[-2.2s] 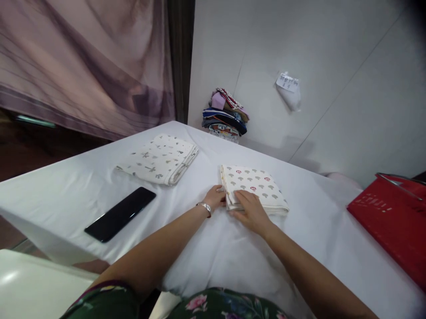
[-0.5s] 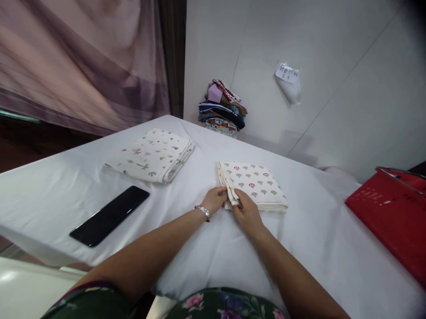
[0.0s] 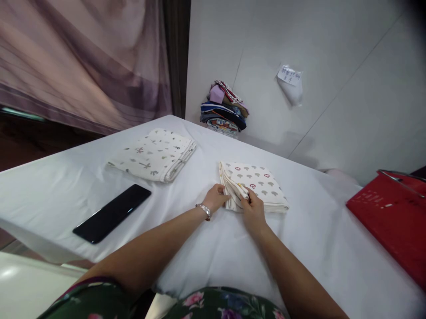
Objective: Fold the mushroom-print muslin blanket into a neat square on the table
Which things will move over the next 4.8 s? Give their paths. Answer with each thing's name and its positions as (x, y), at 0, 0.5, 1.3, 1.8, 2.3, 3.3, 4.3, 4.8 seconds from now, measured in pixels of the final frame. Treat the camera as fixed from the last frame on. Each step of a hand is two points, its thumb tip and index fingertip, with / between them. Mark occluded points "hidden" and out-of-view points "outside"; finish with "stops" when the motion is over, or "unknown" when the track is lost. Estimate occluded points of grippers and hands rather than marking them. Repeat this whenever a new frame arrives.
mushroom-print muslin blanket: (254, 185) (253, 185) (246, 185) (244, 186) (247, 187) (251, 186) (246, 184) (244, 183)
left hand: (230, 197)/(226, 190) (232, 197)/(226, 188) (230, 194)/(222, 183) (229, 196)/(221, 184) (228, 197)/(222, 185) (230, 184)/(224, 180) (256, 225)/(260, 209) (250, 224)/(256, 206)
right hand: (245, 198)/(242, 187) (239, 205)/(233, 193) (265, 194)/(265, 186) (253, 176)/(256, 167) (237, 174)/(240, 166) (273, 187)/(276, 185) (268, 206)/(261, 198) (277, 198)/(275, 190)

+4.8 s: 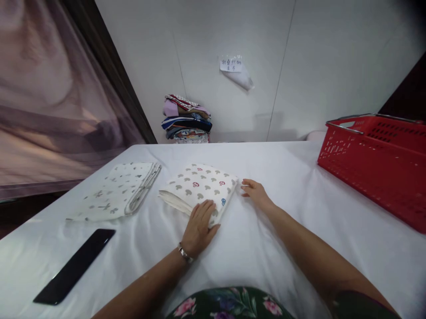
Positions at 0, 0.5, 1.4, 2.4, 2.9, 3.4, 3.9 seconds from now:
left hand: (217, 224)/(217, 206) (216, 224)/(216, 208) (184, 202)/(190, 196) (174, 198)/(178, 197) (173, 203)/(179, 198) (172, 204)/(177, 201) (174, 204)/(178, 203)
right hand: (242, 187)/(241, 180) (236, 183)/(231, 176) (228, 186)/(224, 178) (205, 213)/(204, 216) (204, 216)/(202, 220) (201, 224)/(202, 221) (204, 218)/(202, 221)

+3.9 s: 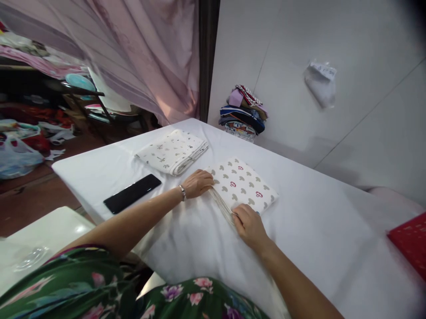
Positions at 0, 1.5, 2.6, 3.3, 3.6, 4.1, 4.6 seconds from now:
mushroom-print muslin blanket: (238, 189) (236, 187) (242, 201) (239, 205) (238, 206) (236, 203) (233, 202)
left hand: (212, 186)/(214, 186) (231, 185)/(224, 172) (226, 184)/(225, 174) (219, 177)/(214, 166) (213, 180)/(209, 182) (212, 210)/(205, 213) (205, 227)/(203, 230)
right hand: (235, 215)/(231, 217) (237, 191)/(233, 187) (261, 195)/(270, 201) unknown

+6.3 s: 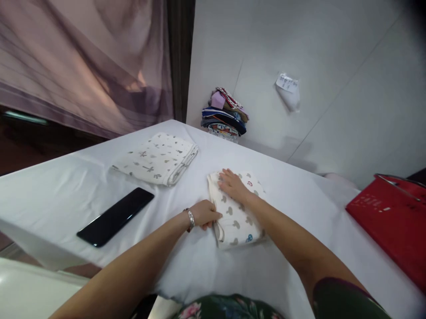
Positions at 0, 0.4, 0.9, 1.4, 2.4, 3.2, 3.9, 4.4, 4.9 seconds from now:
mushroom-print muslin blanket: (236, 208) (242, 207) (246, 206) (256, 198) (262, 199) (264, 199) (264, 198) (255, 196) (256, 197)
left hand: (222, 216)/(213, 222) (223, 216)/(212, 222) (227, 215)/(216, 221) (247, 210)/(239, 216) (244, 191)/(240, 179) (247, 179)/(242, 170) (257, 185)/(248, 174) unknown
right hand: (220, 184)/(219, 175) (261, 198)/(266, 189) (267, 199)/(266, 189) (275, 196)/(279, 188) (244, 232)/(242, 208) (241, 239)/(242, 210) (243, 258)/(236, 226) (300, 217)/(299, 205) (296, 215)/(287, 201)

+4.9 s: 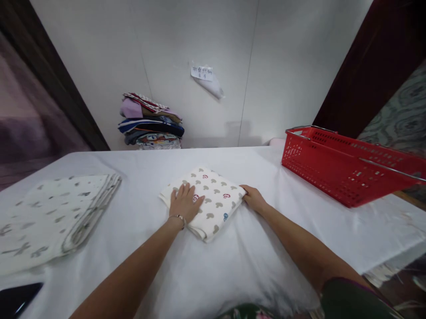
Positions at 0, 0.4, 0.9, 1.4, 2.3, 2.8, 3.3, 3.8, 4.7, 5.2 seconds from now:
left hand: (202, 197)/(194, 187) (203, 198)/(195, 188) (202, 198)/(194, 188) (202, 198)/(195, 188) (202, 198)/(195, 188) (192, 200)/(194, 196) (202, 237)/(202, 239) (205, 240)/(208, 238) (206, 244)/(209, 246) (191, 227)/(195, 226)
right hand: (244, 196)/(235, 187) (241, 194)/(232, 182) (220, 196)/(221, 186) (197, 182)/(199, 174) (205, 185)/(205, 178) (224, 206)/(220, 201) (216, 231)/(213, 230) (214, 239)/(205, 233) (212, 240)/(204, 238) (211, 239)/(207, 239)

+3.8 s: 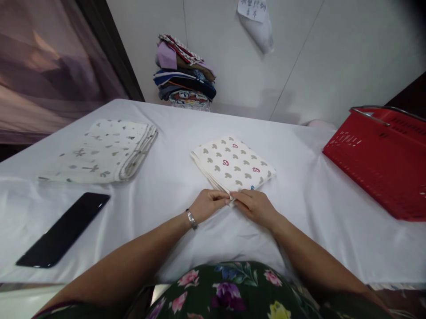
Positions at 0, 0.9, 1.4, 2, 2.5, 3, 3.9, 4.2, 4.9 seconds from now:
left hand: (229, 201)/(232, 201) (230, 204)/(232, 207) (217, 187)/(220, 187) (223, 192)/(229, 191) (225, 196)/(228, 198) (229, 199)/(231, 201) (228, 199)/(229, 200) (224, 195)/(227, 197) (228, 200)/(225, 206)
right hand: (237, 202)/(230, 196) (235, 203)/(228, 199) (235, 202)/(231, 201) (232, 197)/(231, 194) (234, 196)/(230, 185) (235, 196)/(231, 183) (231, 202)/(228, 183) stops

